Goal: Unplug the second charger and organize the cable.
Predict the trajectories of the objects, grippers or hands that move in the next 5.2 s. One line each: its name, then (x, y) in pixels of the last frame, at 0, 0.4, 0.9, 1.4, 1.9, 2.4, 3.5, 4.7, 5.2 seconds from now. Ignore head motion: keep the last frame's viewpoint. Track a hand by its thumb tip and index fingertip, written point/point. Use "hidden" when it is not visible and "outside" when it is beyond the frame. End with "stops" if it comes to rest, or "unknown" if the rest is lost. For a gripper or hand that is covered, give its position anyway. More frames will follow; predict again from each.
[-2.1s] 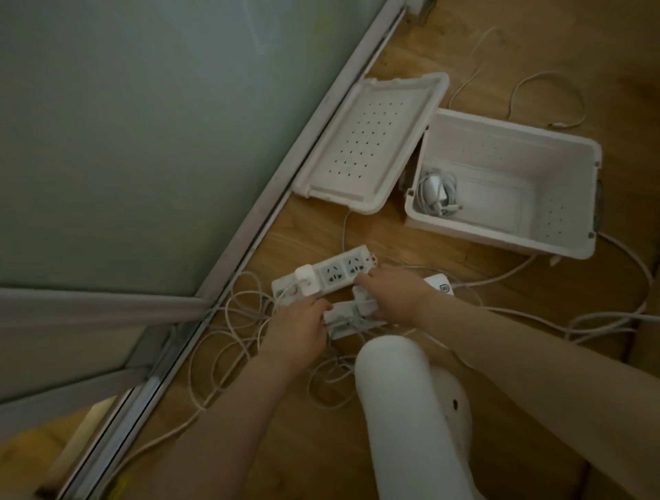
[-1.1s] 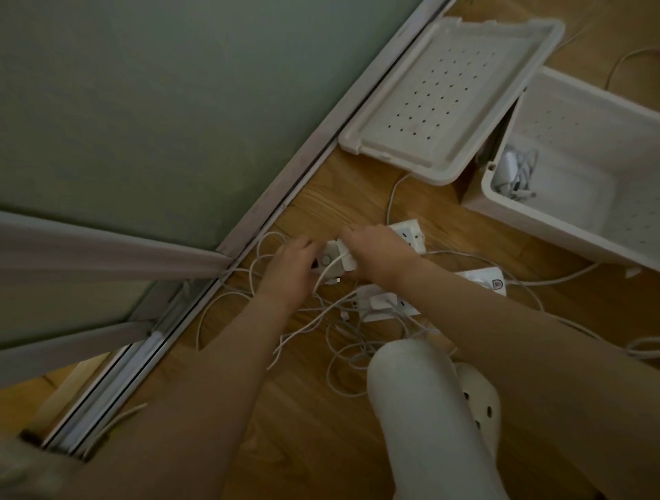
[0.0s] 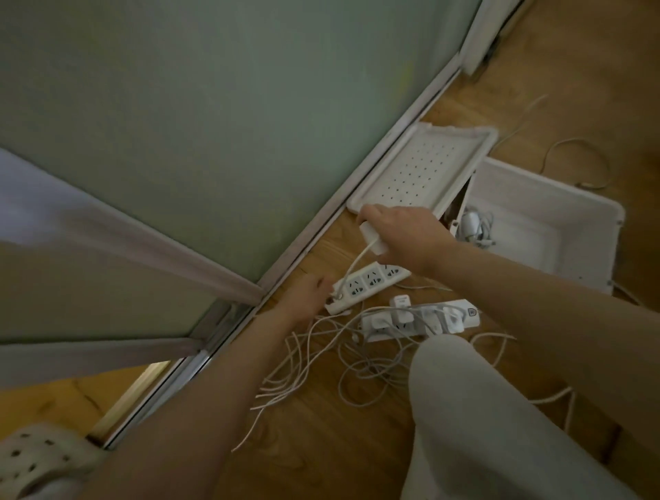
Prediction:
cream-white charger with cable: (372, 236) (386, 234) (410, 188) hidden hidden hidden outside hidden outside
left hand: (330, 273)/(333, 293) (367, 192)/(399, 222) (401, 129)/(427, 157) unknown
right hand: (374, 250)/(359, 214) (423, 242)/(355, 205) (425, 259)/(397, 286) outside unknown

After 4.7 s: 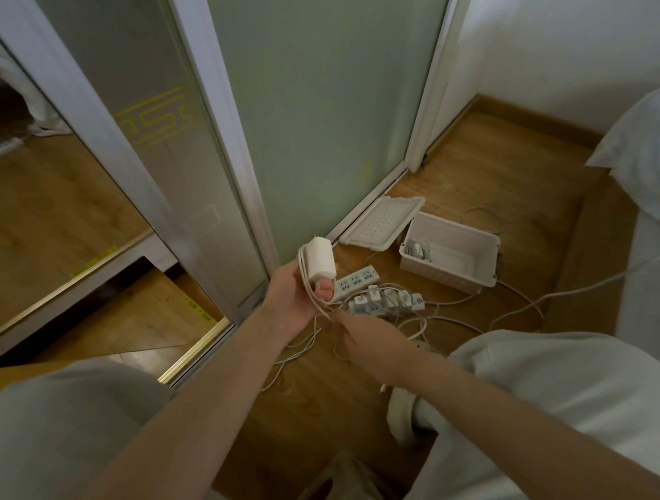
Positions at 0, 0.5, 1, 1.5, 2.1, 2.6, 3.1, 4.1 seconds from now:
cream-white charger with cable: (319, 261) (320, 325) (302, 296) (324, 275) (316, 329) (316, 290) (326, 294) (355, 342)
left hand: (315, 255)/(334, 256) (330, 305)/(326, 319) (297, 278)/(293, 288) (317, 265)/(338, 268) (325, 309)/(319, 316) (311, 273)/(309, 274) (336, 285)/(326, 280) (355, 340)/(355, 325)
right hand: (339, 325)/(320, 315) (365, 292)/(360, 298) (333, 305)/(320, 300) (341, 327)/(316, 316) (361, 301)/(351, 303) (343, 303)/(330, 308) (341, 314)/(334, 315) (358, 316)/(340, 304)

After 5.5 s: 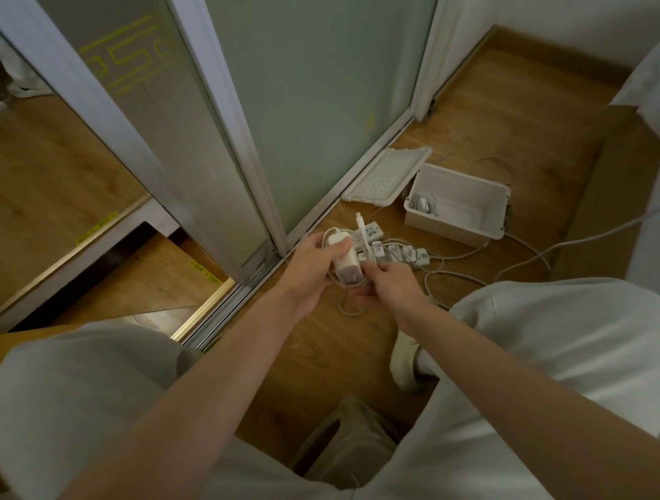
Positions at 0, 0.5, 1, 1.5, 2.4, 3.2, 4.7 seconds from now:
cream-white charger with cable: (345, 258) (346, 248) (349, 243) (351, 255) (336, 255) (347, 248) (350, 258)
left hand: (350, 243)/(350, 240) (351, 238)/(348, 227) (351, 233)/(348, 229) (358, 244)/(347, 232) (338, 247)/(333, 233) (344, 235)/(345, 212) (361, 253)/(360, 237)
right hand: (366, 262)/(353, 273) (364, 252)/(358, 258) (372, 249)/(363, 251) (377, 250)/(371, 263) (378, 241)/(367, 247) (392, 268)/(368, 268) (363, 241)/(363, 237)

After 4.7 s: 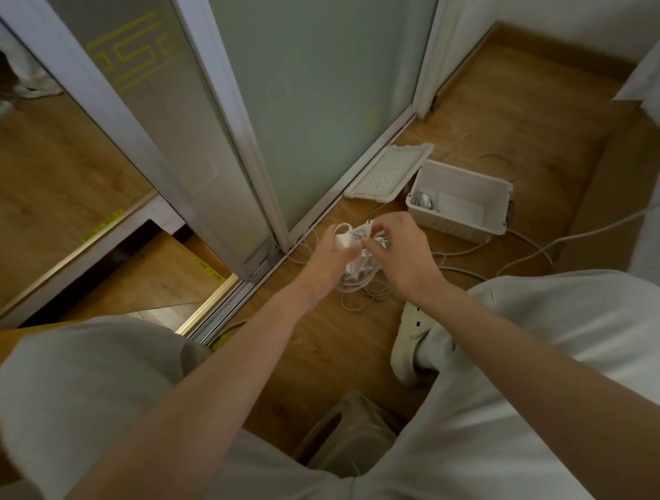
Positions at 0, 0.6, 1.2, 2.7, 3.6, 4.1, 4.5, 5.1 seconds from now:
cream-white charger with cable: (351, 250) (343, 251) (355, 252) (360, 251) (379, 258) (342, 245) (349, 249) (349, 255)
left hand: (361, 246)/(360, 231) (342, 244)/(342, 221) (356, 247)/(360, 216) (375, 259)/(371, 233) (387, 270)/(385, 221) (352, 247)/(343, 201) (358, 252)/(352, 200) (361, 249)/(352, 209)
right hand: (363, 233)/(363, 230) (396, 257)/(381, 252) (386, 256)/(371, 264) (378, 254)/(363, 240) (398, 257)/(379, 259) (362, 244)/(352, 249) (359, 255)/(355, 267) (375, 245)/(367, 248)

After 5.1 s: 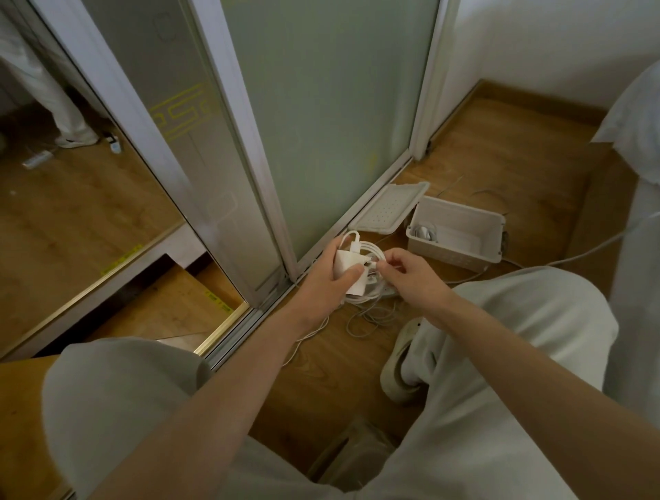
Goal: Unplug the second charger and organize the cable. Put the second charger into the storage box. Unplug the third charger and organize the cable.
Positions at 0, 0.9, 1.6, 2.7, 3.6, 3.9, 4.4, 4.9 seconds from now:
cream-white charger with cable: (353, 271) (355, 219) (434, 209) (445, 237) stops
left hand: (363, 263)/(355, 231) (364, 207)/(349, 205) (430, 201)/(423, 198) (406, 244)/(416, 239) (359, 276)/(361, 267) (368, 286)/(372, 280) stops
right hand: (375, 260)/(368, 264) (365, 219)/(370, 209) (432, 206)/(436, 203) (445, 236)/(459, 231) (370, 275)/(378, 265) (374, 272)/(378, 274) stops

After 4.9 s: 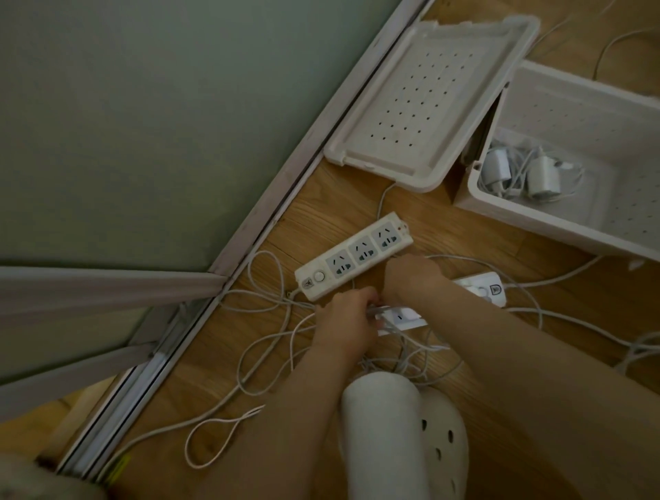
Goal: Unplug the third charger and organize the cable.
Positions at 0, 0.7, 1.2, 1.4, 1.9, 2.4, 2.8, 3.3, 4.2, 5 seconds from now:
square white charger with cable: hidden (424, 233) (616, 128) hidden hidden hidden hidden hidden hidden hidden
left hand: (377, 316)/(382, 309) (374, 319)/(379, 300) outside/(572, 151) unknown
right hand: (383, 282)/(392, 277) (410, 213)/(425, 222) outside unknown

